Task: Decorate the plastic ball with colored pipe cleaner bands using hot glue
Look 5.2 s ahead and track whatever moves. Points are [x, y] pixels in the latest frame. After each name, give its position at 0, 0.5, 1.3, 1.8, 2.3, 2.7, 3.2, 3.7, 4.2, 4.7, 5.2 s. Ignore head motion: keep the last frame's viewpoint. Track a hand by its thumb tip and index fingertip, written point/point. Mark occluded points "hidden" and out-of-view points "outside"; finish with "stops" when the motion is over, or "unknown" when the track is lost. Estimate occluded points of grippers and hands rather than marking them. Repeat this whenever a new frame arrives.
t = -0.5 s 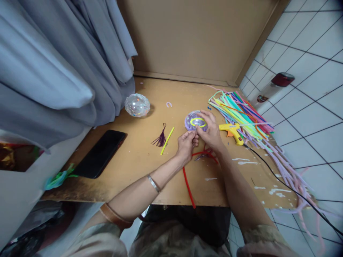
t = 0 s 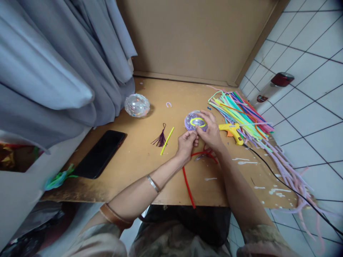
left hand: [200, 131]/[196, 136] [197, 128]/[196, 135] [195, 131]/[196, 135] [196, 132]/[196, 137] [198, 134]/[198, 139] [196, 130]/[197, 137] [191, 124]/[188, 120] [194, 124]/[190, 122] [194, 125]/[190, 122] [193, 124]/[190, 121] [194, 122]/[189, 115]
right hand: [195, 126]/[194, 114] [196, 125]/[195, 114] [195, 125]/[195, 114] [195, 125]/[195, 114] [195, 125]/[195, 114] [195, 124]/[195, 114] [195, 124]/[196, 114] [195, 124]/[196, 114] [195, 124]/[196, 114] [203, 120]/[197, 114] [203, 120]/[204, 111]

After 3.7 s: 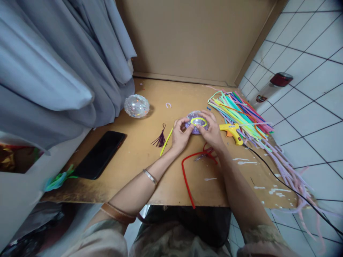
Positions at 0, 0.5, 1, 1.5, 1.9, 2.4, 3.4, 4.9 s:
left hand: [194, 125]/[190, 122] [194, 125]/[190, 122] [193, 124]/[189, 122] [194, 123]/[189, 115] [192, 123]/[188, 118] stops
right hand: [194, 124]/[195, 114] [195, 124]/[195, 115] [202, 120]/[196, 115] [202, 120]/[204, 111] [203, 119]/[204, 113] [202, 119]/[203, 114] [200, 119]/[201, 115] [199, 119]/[200, 116]

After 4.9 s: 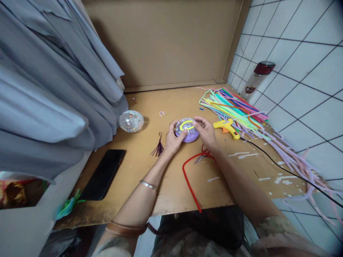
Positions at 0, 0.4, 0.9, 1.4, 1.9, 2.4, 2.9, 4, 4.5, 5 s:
right hand: [191, 122]/[192, 119] [190, 124]/[190, 119] [191, 127]/[190, 119] [192, 129]/[190, 119] [191, 126]/[192, 116] stops

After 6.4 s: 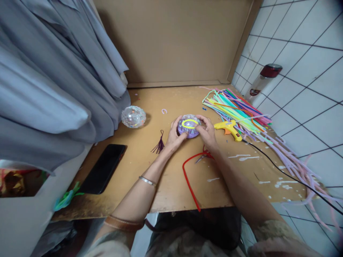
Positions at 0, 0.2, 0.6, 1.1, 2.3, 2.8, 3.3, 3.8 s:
plastic ball with purple and yellow bands: [189, 126] [189, 126] [188, 126] [189, 126] [186, 127] [182, 124] stops
left hand: [190, 132]/[183, 117] [194, 133]/[182, 117] [190, 134]/[182, 116] [188, 135]/[182, 116] [190, 130]/[178, 117] [185, 125]/[172, 116] stops
right hand: [195, 125]/[195, 117] [195, 125]/[194, 117] [194, 125]/[194, 117] [195, 127]/[194, 118] [192, 124]/[193, 118] [202, 129]/[198, 127] [206, 154]/[204, 157] [209, 156]/[204, 154]

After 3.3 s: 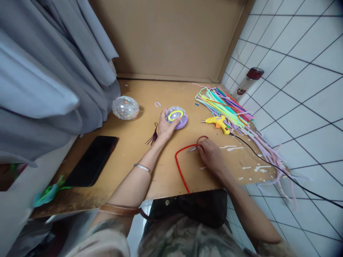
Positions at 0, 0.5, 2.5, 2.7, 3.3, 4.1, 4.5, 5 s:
small red-handled scissors: [197, 146] [197, 149] [186, 124] [186, 125] [186, 129] stops
left hand: [180, 118]/[168, 108] [179, 118]/[167, 108] [173, 114]/[167, 110] stops
right hand: [199, 146]/[196, 148] [201, 147]/[196, 146] [188, 128]/[188, 122] [188, 129]/[188, 123] [184, 131]/[183, 132] [178, 132]/[180, 133] stops

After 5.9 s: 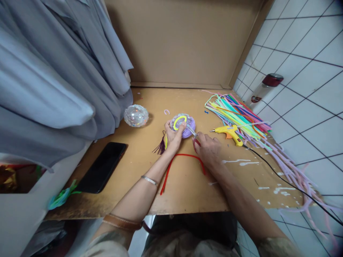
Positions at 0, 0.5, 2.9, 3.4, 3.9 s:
small red-handled scissors: [194, 135] [194, 135] [200, 142] [200, 144] [204, 134]
left hand: [184, 122]/[173, 121] [185, 122]/[174, 122] [184, 125]/[174, 118] [192, 131]/[183, 120] [189, 129]/[179, 119]
right hand: [195, 138]/[198, 138] [196, 140]/[197, 139] [202, 146]/[205, 144] [202, 147]/[207, 146] [205, 138]/[208, 139]

